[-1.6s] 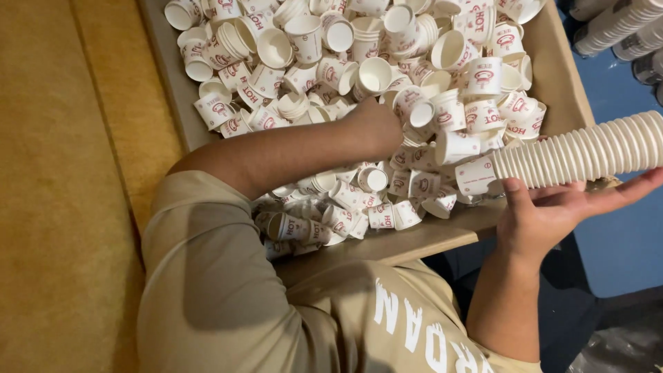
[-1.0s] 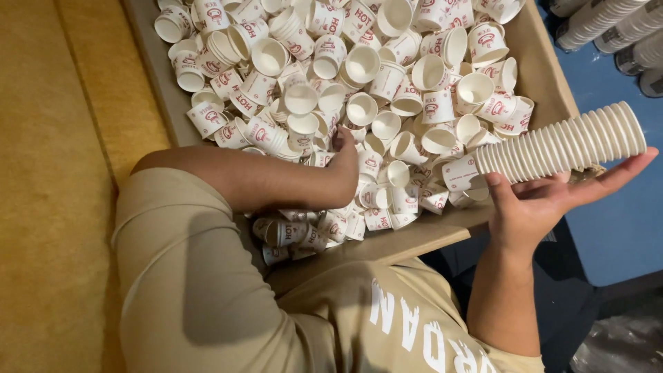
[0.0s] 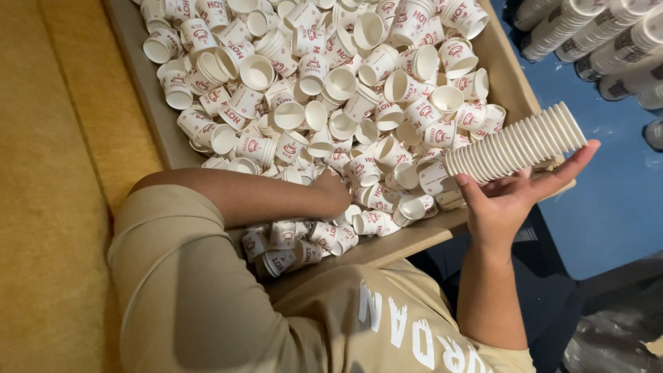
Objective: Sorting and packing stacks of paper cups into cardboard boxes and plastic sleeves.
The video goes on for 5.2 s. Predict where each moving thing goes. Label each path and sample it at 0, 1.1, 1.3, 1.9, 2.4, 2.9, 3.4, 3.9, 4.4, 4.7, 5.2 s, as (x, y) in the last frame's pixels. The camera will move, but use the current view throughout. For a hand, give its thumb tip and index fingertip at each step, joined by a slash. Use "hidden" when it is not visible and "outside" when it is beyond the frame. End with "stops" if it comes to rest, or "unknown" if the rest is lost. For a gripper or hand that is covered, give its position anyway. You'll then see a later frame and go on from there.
tall stack of paper cups: (504, 149) (560, 177) (547, 163) (525, 171) (504, 164) (490, 160) (461, 151) (446, 157) (426, 195) (478, 181) (469, 221)
clear plastic sleeve: hidden (396, 177) (406, 194) (407, 194) (408, 203) (398, 206) (406, 201) (417, 199) (422, 197) (478, 181) (480, 219)
left hand: (329, 207)/(332, 200) (434, 152)/(427, 147) (439, 157)/(439, 160) (449, 158)/(439, 161) (433, 201)/(453, 152) (453, 195)/(458, 151) (470, 177)/(469, 123) (463, 171)/(464, 130) (442, 129)/(448, 112) (439, 162)/(448, 127) (481, 234)/(484, 198)
right hand: (459, 176)/(584, 161) (550, 195)/(620, 181) (523, 178)/(607, 176) (470, 176)/(598, 203) (470, 179)/(587, 177) (463, 181)/(555, 163) (492, 201)/(495, 150) (452, 179)/(468, 159) (457, 186)/(462, 181) (507, 177)/(516, 182) (535, 212)/(527, 196)

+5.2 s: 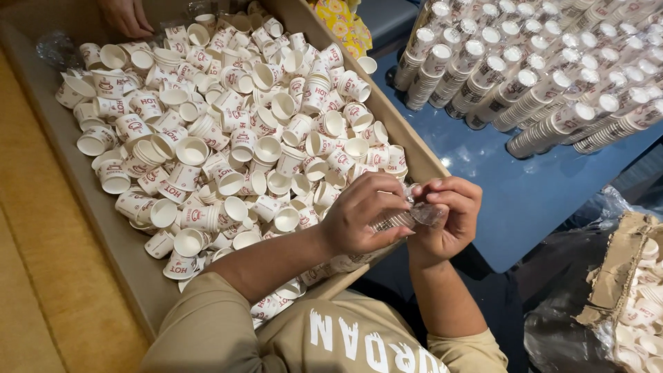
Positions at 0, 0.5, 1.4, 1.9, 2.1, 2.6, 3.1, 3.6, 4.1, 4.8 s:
tall stack of paper cups: (392, 223) (371, 224) (382, 225) (350, 186) (369, 220) (538, 146) (523, 115) (534, 119) stops
clear plastic sleeve: (399, 220) (373, 219) (384, 223) (352, 191) (369, 224) (538, 146) (523, 115) (534, 119) stops
stack of paper cups: hidden hidden hidden hidden hidden hidden hidden (387, 172) (424, 160) (394, 172)
left hand: (410, 235)/(402, 205) (390, 191)/(374, 189) (407, 222)/(405, 202) (323, 118)/(317, 101) (357, 150)/(359, 139) (359, 190)/(359, 169) (374, 204)/(382, 175) (378, 164)/(378, 141) (369, 174)/(369, 147) (386, 195)/(382, 157)
right hand: (438, 206)/(431, 196) (424, 202)/(434, 186) (422, 218)/(438, 197) (365, 207)/(371, 175) (350, 218)/(371, 176) (507, 153)/(539, 151) (499, 136)/(528, 127) (386, 189)/(394, 159) (408, 173)/(444, 145) (392, 192)/(403, 158)

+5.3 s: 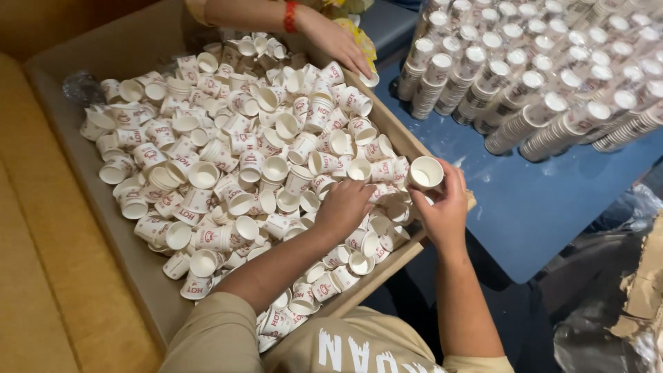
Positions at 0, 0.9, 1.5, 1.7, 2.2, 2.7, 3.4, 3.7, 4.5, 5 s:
stack of paper cups: (425, 175) (414, 178) (384, 189) (390, 188) (423, 171) (419, 168) (393, 187) (382, 191) (394, 181) (416, 178)
left hand: (371, 208)/(371, 192) (361, 227)/(364, 180) (390, 213)/(379, 168) (361, 176)/(356, 149) (372, 186)/(383, 163) (402, 239)/(401, 212) (385, 217)/(363, 170) (380, 214)/(356, 170) (357, 221)/(352, 210) (372, 252)/(376, 228)
right hand: (411, 188)/(430, 160) (402, 191)/(418, 161) (381, 208)/(390, 166) (390, 211)/(392, 178) (410, 186)/(437, 160) (412, 174)/(431, 157) (385, 204)/(398, 161) (377, 210)/(389, 168) (383, 196)/(403, 156) (403, 188)/(432, 158)

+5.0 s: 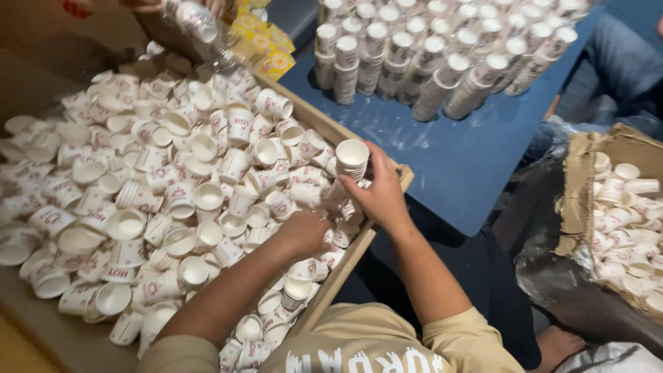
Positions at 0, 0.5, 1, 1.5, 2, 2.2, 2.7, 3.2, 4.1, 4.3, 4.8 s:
stack of paper cups: (351, 165) (342, 175) (327, 194) (331, 187) (326, 191) (322, 194) (323, 189) (317, 190) (327, 175) stops
left hand: (332, 247)/(330, 222) (294, 197)/(290, 192) (319, 203)/(312, 182) (270, 168)/(255, 141) (245, 188)/(239, 162) (268, 182)/(255, 176) (249, 163)/(241, 157) (266, 170)/(259, 164) (263, 152)/(253, 130) (258, 143)/(250, 128) (275, 153)/(269, 135)
right hand: (341, 178)/(361, 142) (341, 193)/(345, 155) (331, 214)/(320, 176) (332, 210)/(328, 170) (327, 209)/(325, 168) (327, 217)/(322, 164) (326, 214)/(323, 163) (326, 216)/(329, 157) (333, 203)/(338, 156) stops

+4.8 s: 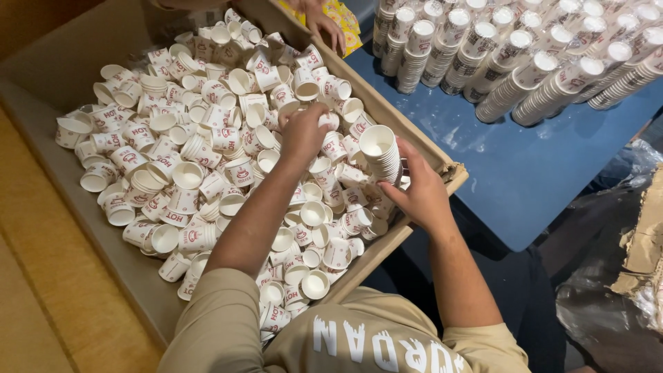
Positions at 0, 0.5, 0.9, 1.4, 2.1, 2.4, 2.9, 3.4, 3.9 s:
stack of paper cups: (381, 155) (367, 160) (363, 164) (370, 176) (366, 182) (377, 168) (400, 189) (414, 199) (408, 199)
left hand: (330, 128)/(328, 109) (345, 153)/(350, 136) (348, 151)/(352, 136) (363, 156)/(363, 122) (348, 158)/(348, 151) (368, 182)/(357, 135) (404, 250)/(423, 211) (402, 241)/(428, 209) (397, 240)/(422, 204)
right hand: (379, 185)/(397, 138) (380, 193)/(380, 146) (376, 199)/(376, 150) (369, 210)/(373, 139) (371, 219)/(372, 142) (368, 205)/(401, 136) (497, 354)/(492, 346) outside outside

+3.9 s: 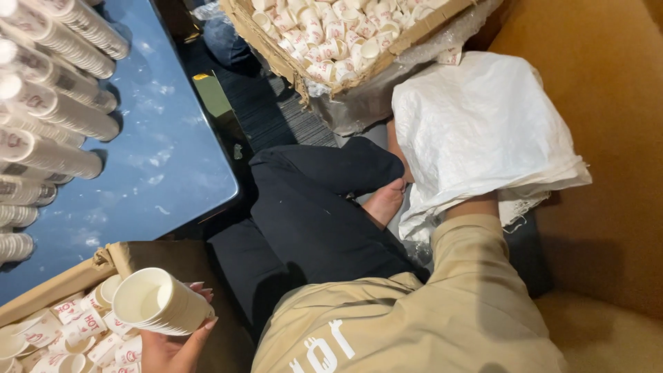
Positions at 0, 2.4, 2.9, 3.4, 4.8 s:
stack of paper cups: (163, 304) (152, 350) hidden hidden hidden
crumpled plastic sleeve with paper cup: (417, 252) hidden hidden hidden (351, 203)
white woven sack: (482, 135) (454, 142) stops
left hand: (209, 322)/(178, 284) outside/(135, 345) unknown

